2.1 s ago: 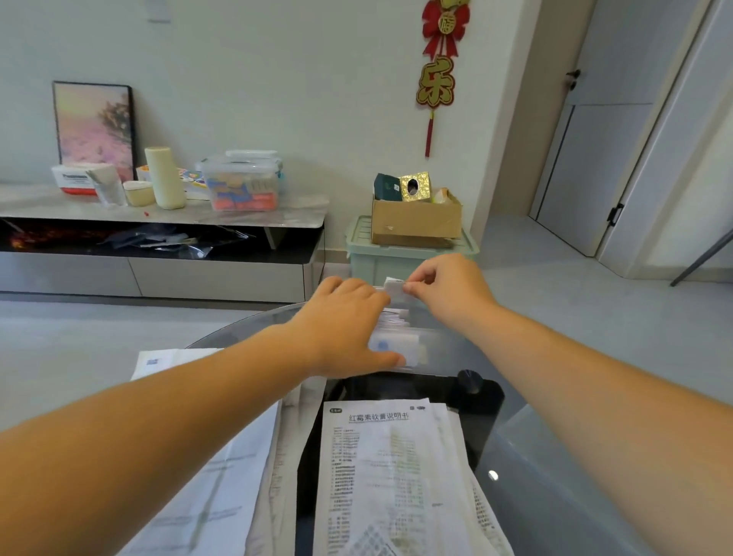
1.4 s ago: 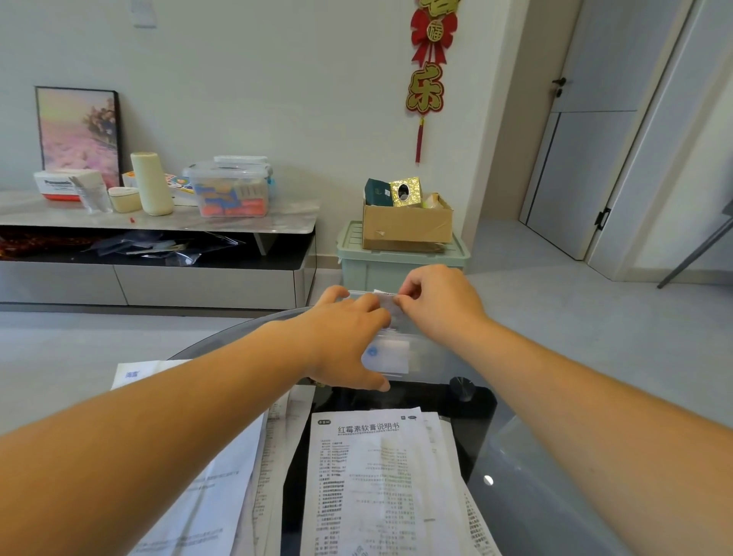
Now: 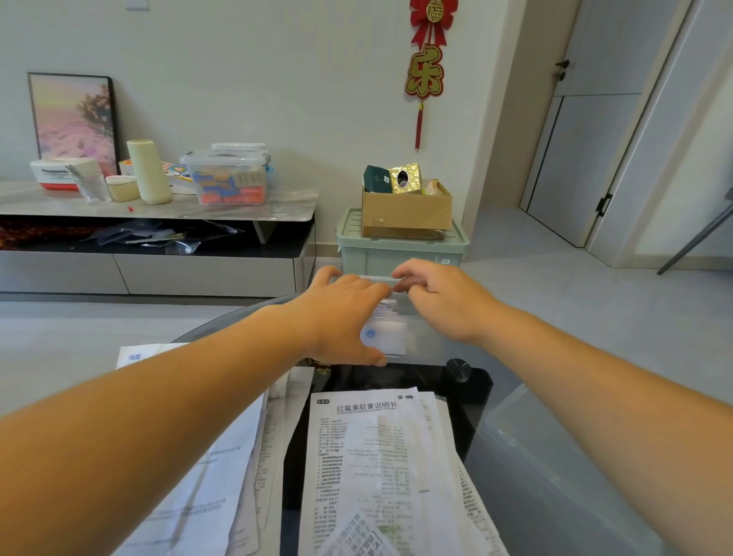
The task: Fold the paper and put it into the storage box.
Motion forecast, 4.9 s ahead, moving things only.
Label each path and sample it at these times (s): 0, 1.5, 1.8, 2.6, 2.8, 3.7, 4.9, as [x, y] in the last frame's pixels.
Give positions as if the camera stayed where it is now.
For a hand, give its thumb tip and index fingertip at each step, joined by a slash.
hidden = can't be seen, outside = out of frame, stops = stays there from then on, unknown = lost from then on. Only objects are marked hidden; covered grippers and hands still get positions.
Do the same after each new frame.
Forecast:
small leaflet with green leaf mark: [359, 539] outside outside outside outside outside outside
left hand: [390, 356]/[393, 291] outside outside outside outside outside outside
right hand: [413, 287]/[390, 277] outside outside outside outside outside outside

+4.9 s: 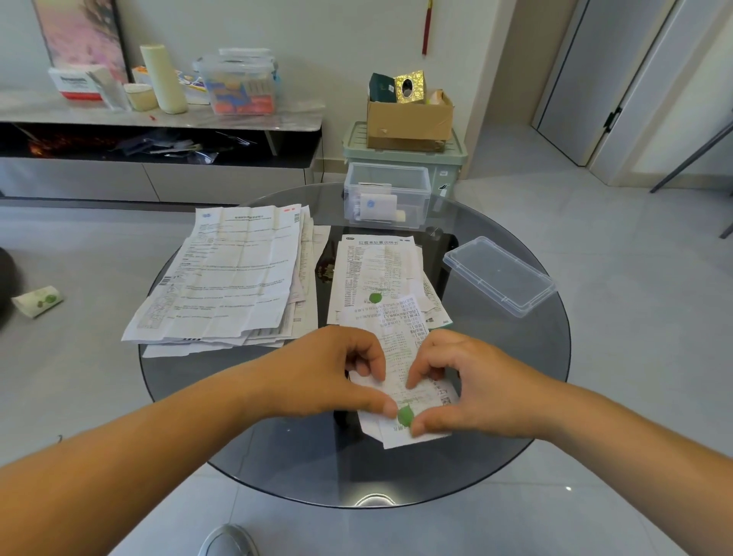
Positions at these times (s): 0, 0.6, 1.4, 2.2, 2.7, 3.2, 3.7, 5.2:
small leaflet with green leaf mark: [402, 365] [402, 350] [398, 331] [391, 337] [396, 339] [393, 347] [393, 353] [399, 315]
left hand: [397, 407]/[385, 377] [374, 399]/[399, 353] [389, 345]/[383, 350] [397, 372]/[393, 326] [397, 374]/[396, 339] [393, 352]/[375, 347] [390, 365]/[376, 338] [399, 312]/[401, 317]
right hand: [408, 429]/[407, 386] [403, 376]/[408, 380] [403, 348]/[417, 325] [403, 369]/[385, 339] [405, 377]/[402, 360] [400, 354]/[398, 336] [397, 357]/[401, 332] [397, 316]/[401, 325]

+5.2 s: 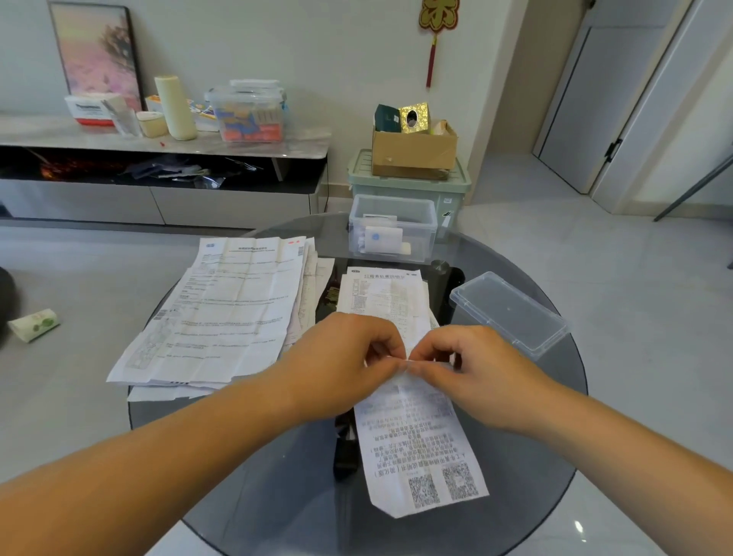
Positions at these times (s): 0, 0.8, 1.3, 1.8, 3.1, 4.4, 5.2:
small leaflet with green leaf mark: [405, 362] [382, 196] [385, 201] [384, 203] [394, 215] hidden hidden
white leaflet with QR codes: [413, 430] hidden hidden hidden hidden [414, 489] [407, 425]
left hand: [406, 358]/[408, 364] [391, 249]/[385, 223] [392, 249]/[388, 226] [391, 248]/[385, 228] [390, 252]/[391, 213] outside/[386, 534] [405, 453]/[396, 390]
right hand: [404, 363]/[408, 374] [388, 194]/[392, 197] [388, 199]/[390, 204] [392, 202]/[391, 206] [404, 206]/[392, 204] outside/[404, 488] [410, 435]/[420, 384]

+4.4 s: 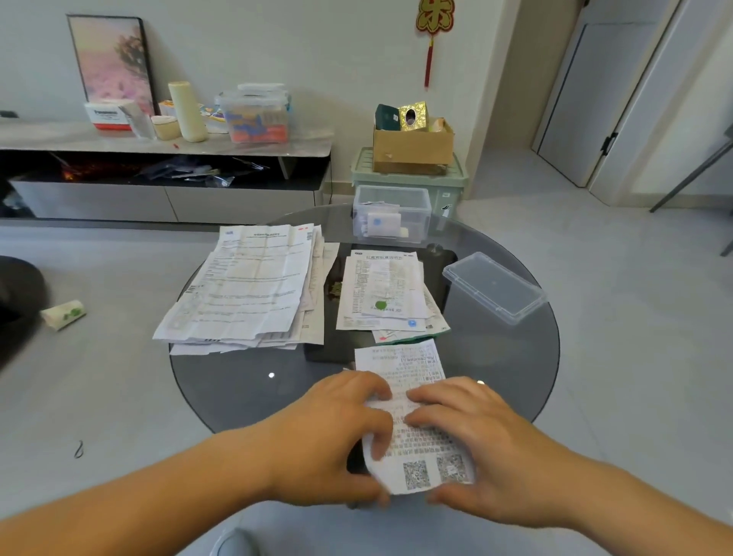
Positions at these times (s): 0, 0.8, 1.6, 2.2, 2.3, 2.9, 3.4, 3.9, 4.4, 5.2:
white leaflet with QR codes: [407, 415] [403, 374] [391, 379] [406, 374] [406, 374] [408, 379] [391, 383] [396, 379] [399, 367] [398, 381]
left hand: [392, 491]/[384, 449] [401, 392]/[393, 345] [390, 388]/[386, 361] [408, 394]/[366, 392] [410, 395]/[370, 384] [406, 388]/[406, 348] [394, 394]/[382, 364] [382, 374]/[387, 381] [396, 369]/[367, 377] [409, 410]/[391, 371]
right hand: [422, 500]/[399, 415] [404, 380]/[413, 341] [389, 449]/[398, 406] [404, 377]/[415, 353] [404, 376]/[415, 343] [421, 390]/[416, 344] [407, 411]/[391, 389] [391, 432]/[393, 387] [404, 372]/[407, 357] [398, 397]/[411, 368]

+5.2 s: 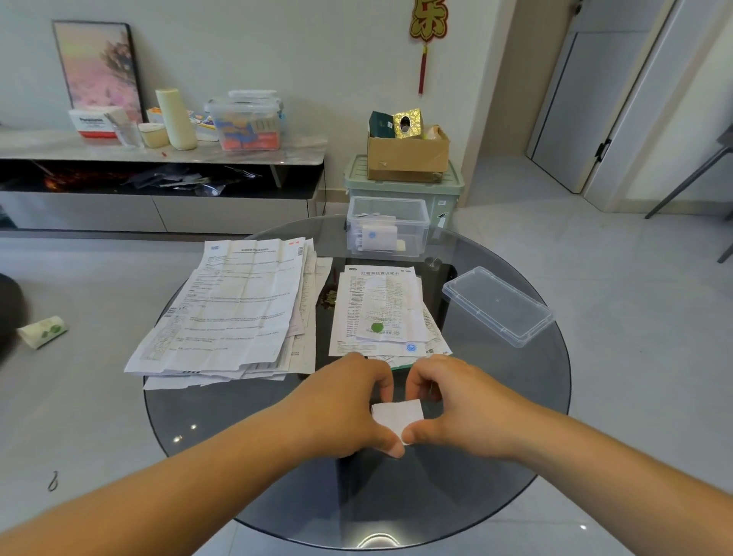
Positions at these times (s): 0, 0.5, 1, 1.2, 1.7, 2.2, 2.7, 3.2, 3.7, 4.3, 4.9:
white leaflet with QR codes: [397, 417] [389, 312] [384, 197] [381, 201] [382, 199] [381, 204] [384, 211] [382, 213] [384, 219] hidden hidden
left hand: [410, 452]/[389, 406] [395, 320]/[380, 296] [383, 242]/[377, 210] [379, 244]/[377, 218] [380, 244]/[384, 218] [380, 244]/[381, 222] [382, 243]/[385, 216] [381, 241]/[386, 210] [382, 242]/[374, 216] [373, 241]/[374, 189] [374, 246]/[363, 190]
right hand: [398, 436]/[412, 402] [398, 305]/[397, 308] [390, 192]/[391, 195] [389, 194]/[389, 198] [391, 195]/[390, 200] [395, 197]/[390, 201] [390, 208]/[385, 210] [386, 207]/[377, 210] [397, 201]/[384, 199] [394, 202]/[390, 207] [380, 189]/[383, 209]

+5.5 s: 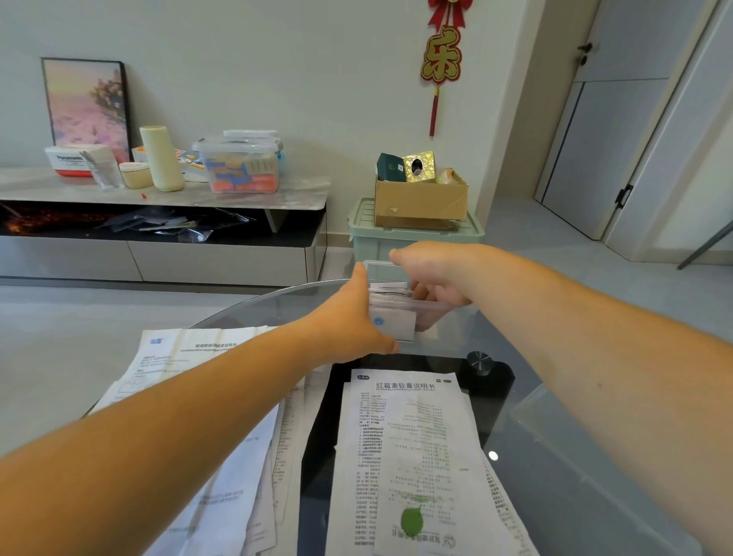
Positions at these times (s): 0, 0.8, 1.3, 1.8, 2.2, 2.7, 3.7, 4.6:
narrow thin leaflet with green leaf mark: [417, 469] [417, 469] [421, 473] outside outside outside outside outside
left hand: [398, 351]/[378, 265] [389, 344]/[363, 256] outside/[442, 490] outside outside outside outside outside
right hand: [396, 269]/[406, 302] [417, 248]/[431, 280] outside/[438, 500] outside outside outside outside outside

